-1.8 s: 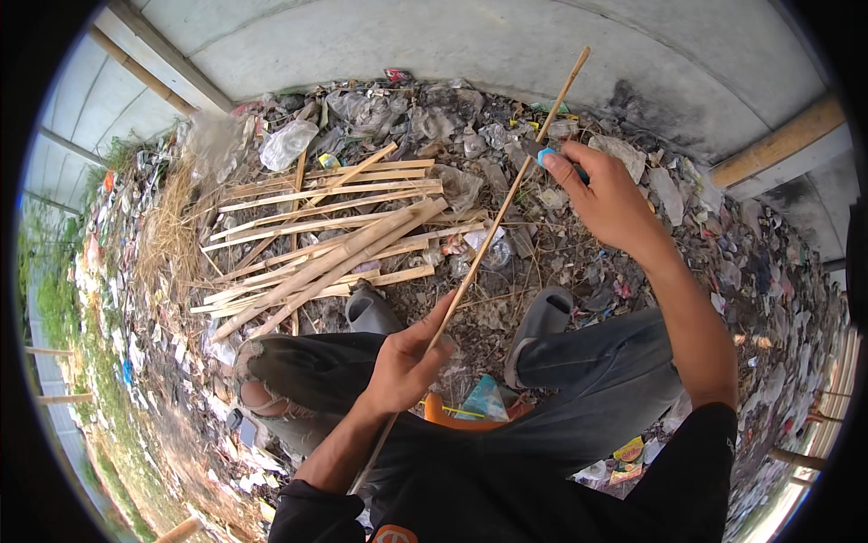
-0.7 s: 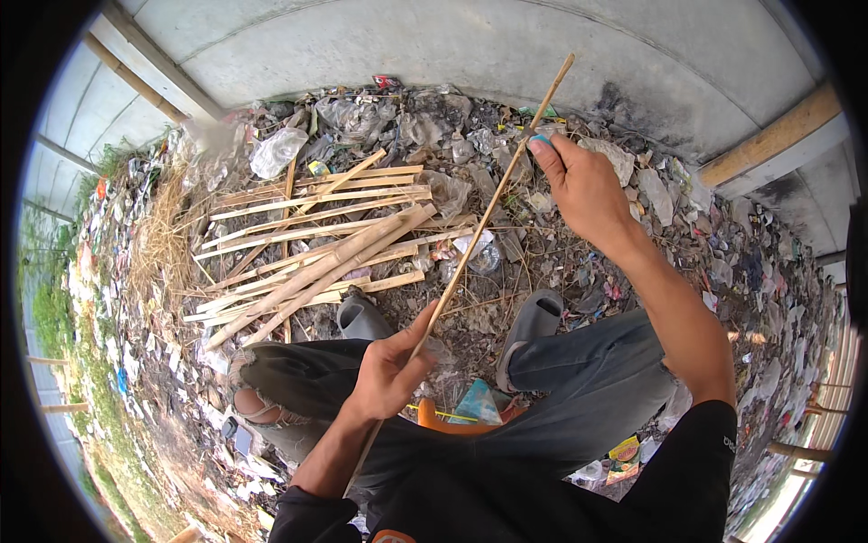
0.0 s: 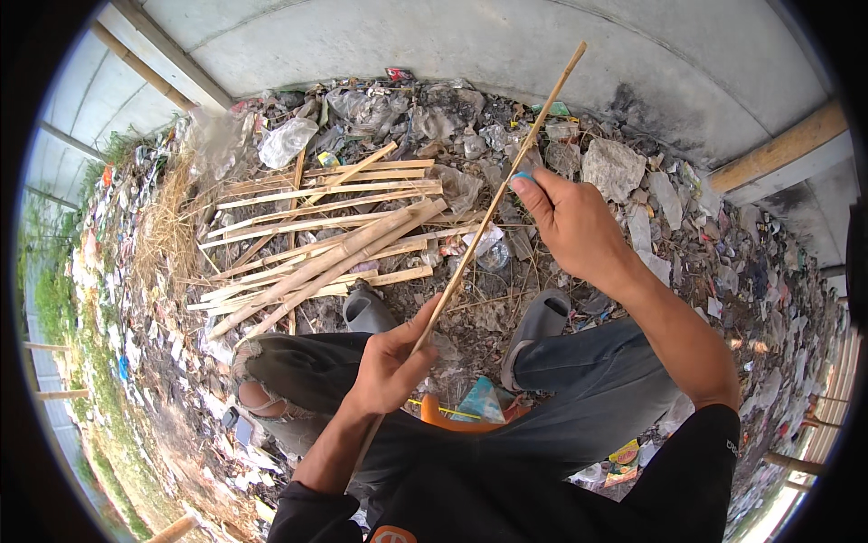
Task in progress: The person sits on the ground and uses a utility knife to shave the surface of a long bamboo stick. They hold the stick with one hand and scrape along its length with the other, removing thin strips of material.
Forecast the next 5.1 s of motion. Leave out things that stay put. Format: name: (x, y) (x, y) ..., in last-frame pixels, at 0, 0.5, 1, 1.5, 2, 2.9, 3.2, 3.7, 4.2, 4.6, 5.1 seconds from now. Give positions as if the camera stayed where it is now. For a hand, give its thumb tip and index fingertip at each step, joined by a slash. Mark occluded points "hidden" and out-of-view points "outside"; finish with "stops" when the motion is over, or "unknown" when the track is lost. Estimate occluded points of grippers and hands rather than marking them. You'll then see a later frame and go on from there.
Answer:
blue utility knife: (525, 179) (520, 186) (505, 216) (503, 223) (499, 229) (488, 246) (483, 254) (478, 266) (498, 253) (492, 263) (484, 270)
left hand: (430, 352)/(437, 298) (432, 351)/(440, 300) (429, 351)/(438, 297) (431, 350)/(439, 297) (430, 351)/(439, 298) (428, 348)/(434, 296) (430, 347)/(437, 294) (431, 345)/(435, 294) (440, 341)/(436, 290) (434, 333)/(429, 285) (435, 332)/(434, 288)
right hand: (520, 179)/(541, 199) (513, 193)/(531, 213) (495, 226)/(523, 234) (494, 226)/(515, 246) (490, 231)/(503, 244) (478, 250)/(494, 269) (474, 261)/(489, 260) (466, 274)/(483, 274) (467, 279)/(479, 281) (473, 286)/(490, 277) (475, 279)/(504, 265)

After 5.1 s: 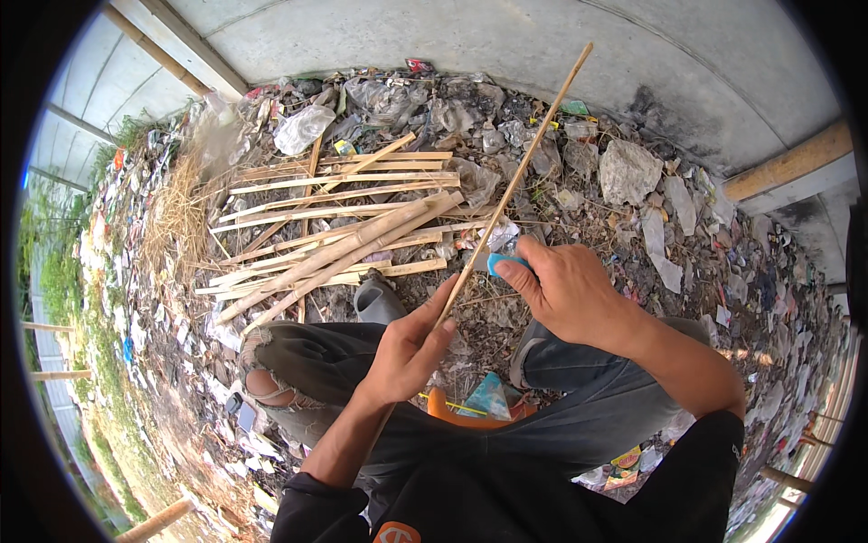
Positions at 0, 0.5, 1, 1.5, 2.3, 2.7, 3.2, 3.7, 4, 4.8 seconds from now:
long thin bamboo strip: (469, 266) (458, 270) (495, 288) (498, 272) (476, 271) (471, 270) (474, 270) (492, 274) (493, 271) (467, 265)
blue utility knife: (505, 265) (494, 262) (639, 116) (666, 117) (517, 229) (477, 299) (481, 295) (650, 126) (545, 205) (478, 296)
left hand: (451, 326)/(451, 281) (443, 326)/(442, 277) (463, 344)/(472, 296) (458, 348)/(468, 303) (461, 329)/(459, 288) (454, 327)/(456, 288) (455, 333)/(465, 295) (466, 342)/(474, 300) (465, 337)/(469, 295) (453, 329)/(457, 282)
right hand: (495, 274)/(523, 261) (481, 274)/(514, 266) (633, 107)/(640, 137) (651, 110)/(637, 129) (481, 268)/(501, 230) (469, 309)/(506, 305) (474, 305)/(503, 296) (640, 123)/(638, 150) (514, 212)/(521, 220) (463, 309)/(502, 302)

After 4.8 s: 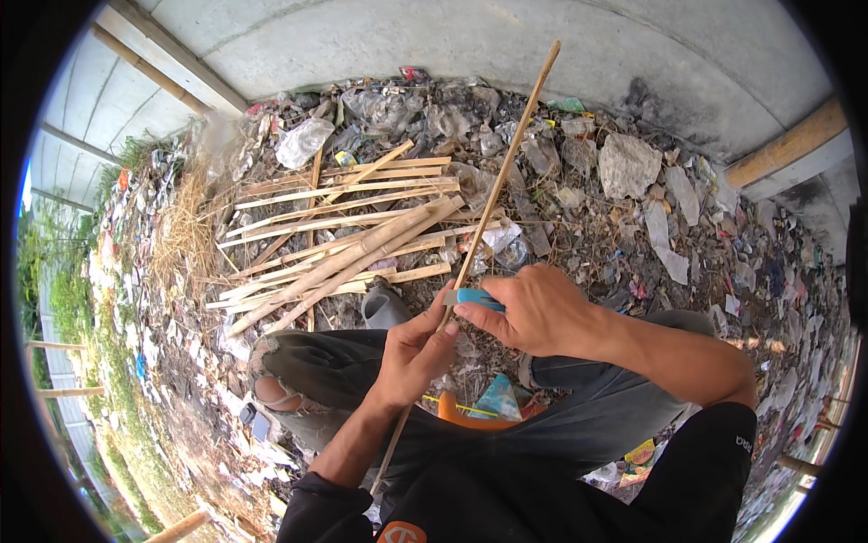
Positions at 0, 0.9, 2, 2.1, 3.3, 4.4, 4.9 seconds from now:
long thin bamboo strip: (464, 269) (483, 286) (486, 279) (484, 279) (475, 272) (471, 276) (457, 275)
blue utility knife: (475, 299) (600, 118) (548, 185) (542, 192) (526, 211) (491, 272) (471, 317)
left hand: (454, 332)/(455, 286) (458, 352)/(463, 309) (470, 344)/(483, 322) (469, 343)/(481, 320) (461, 335)/(461, 296) (463, 341)/(454, 295) (445, 323)/(454, 288)
right hand: (460, 312)/(500, 304) (588, 111)/(613, 158) (510, 207)/(539, 207) (505, 215)/(533, 211) (481, 246)/(504, 233) (466, 310)/(480, 288) (461, 328)/(492, 318)

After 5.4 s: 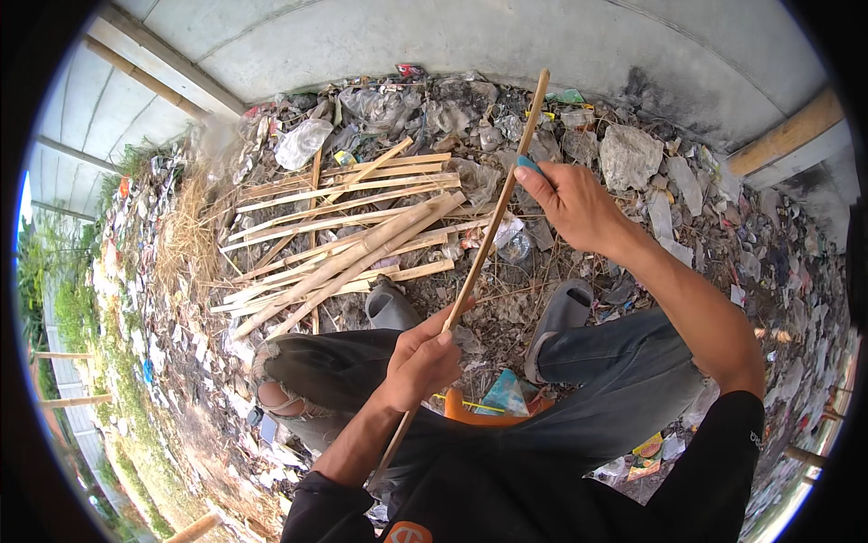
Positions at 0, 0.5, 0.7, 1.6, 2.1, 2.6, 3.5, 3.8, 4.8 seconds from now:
long thin bamboo strip: (471, 280) (462, 284) (461, 281) (489, 276) (467, 279) (459, 291) (454, 281) (445, 277) (455, 273)
blue utility knife: (529, 167) (508, 196) (468, 309) (554, 162) (488, 297) (504, 231) (476, 311) (477, 280) (476, 288)
left hand: (445, 327)/(467, 296) (439, 326)/(463, 297) (443, 314)/(466, 289) (465, 339)/(473, 300) (463, 328)/(464, 286) (459, 332)/(462, 292) (457, 325)/(447, 281) (453, 309)/(439, 266) (455, 331)/(441, 287)
right hand: (504, 193)/(530, 214) (488, 218)/(515, 238) (462, 306)/(493, 310) (523, 172)/(529, 190) (476, 312)/(507, 302) (499, 230)/(530, 241) (466, 323)/(499, 308) (467, 292)/(499, 273) (467, 295)/(498, 280)

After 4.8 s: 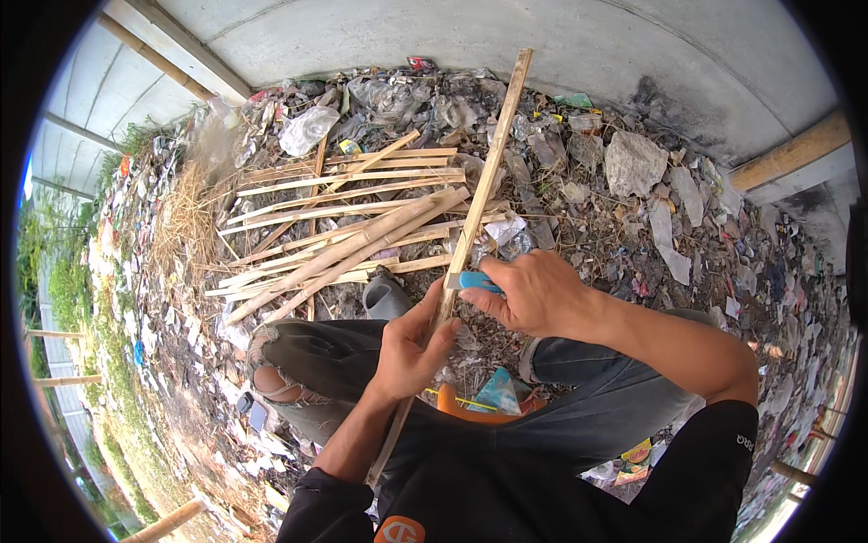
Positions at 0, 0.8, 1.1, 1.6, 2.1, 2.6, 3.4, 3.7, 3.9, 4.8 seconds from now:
long thin bamboo strip: (457, 267) (456, 271) (460, 277) (489, 284) (497, 295) (492, 296) (494, 295) (512, 295) (494, 286) (514, 291)
blue utility knife: (479, 282) (488, 251) (520, 182) (588, 120) (597, 119) (596, 135) (608, 135) (608, 134) (644, 123) (666, 101)
left hand: (456, 326)/(442, 281) (455, 326)/(442, 279) (461, 327)/(448, 282) (477, 343)/(467, 292) (488, 346)/(477, 296) (478, 352)/(471, 303) (478, 351)/(473, 308) (481, 359)/(480, 310) (477, 352)/(472, 303) (483, 358)/(480, 307)
right hand: (470, 289)/(500, 276) (475, 267)/(509, 255) (505, 195)/(532, 199) (575, 128)/(594, 149) (587, 120)/(602, 138) (582, 131)/(598, 155) (595, 136)/(610, 146) (598, 132)/(616, 148) (615, 124)/(626, 124) (633, 91)/(635, 92)

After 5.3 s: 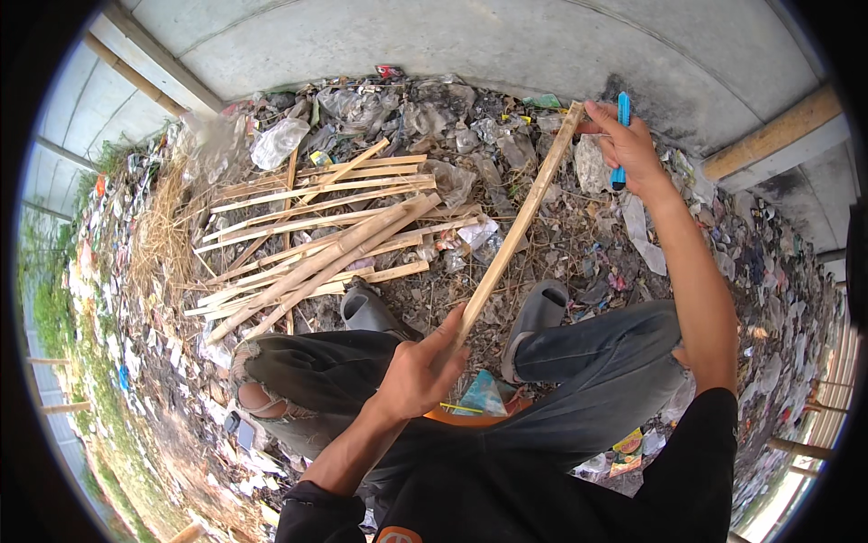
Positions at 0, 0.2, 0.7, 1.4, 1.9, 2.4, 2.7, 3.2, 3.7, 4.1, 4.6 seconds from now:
long thin bamboo strip: (483, 292) (483, 292) (472, 287) (435, 281) (478, 298) (443, 287) (435, 289) (441, 286) (505, 290) (445, 283) (447, 288)
blue utility knife: (621, 136) (618, 132) (573, 127) (484, 210) (576, 117) (480, 223) (459, 263) (457, 293) (629, 114) (539, 209) (474, 299)
left hand: (461, 358)/(454, 305) (461, 359)/(453, 308) (459, 350)/(448, 303) (436, 334)/(425, 294) (460, 360)/(452, 317) (439, 335)/(446, 298) (430, 334)/(442, 297) (437, 334)/(437, 294) (464, 366)/(467, 322) (453, 335)/(439, 287) (449, 333)/(433, 293)
right hand: (588, 108)/(580, 112) (583, 109)/(576, 110) (566, 122)/(569, 149) (470, 221)/(499, 221) (566, 117)/(577, 136) (473, 235)/(500, 238) (454, 263)/(483, 264) (449, 303)/(479, 298) (618, 103)/(617, 125) (526, 221)/(534, 210) (465, 298)/(494, 288)

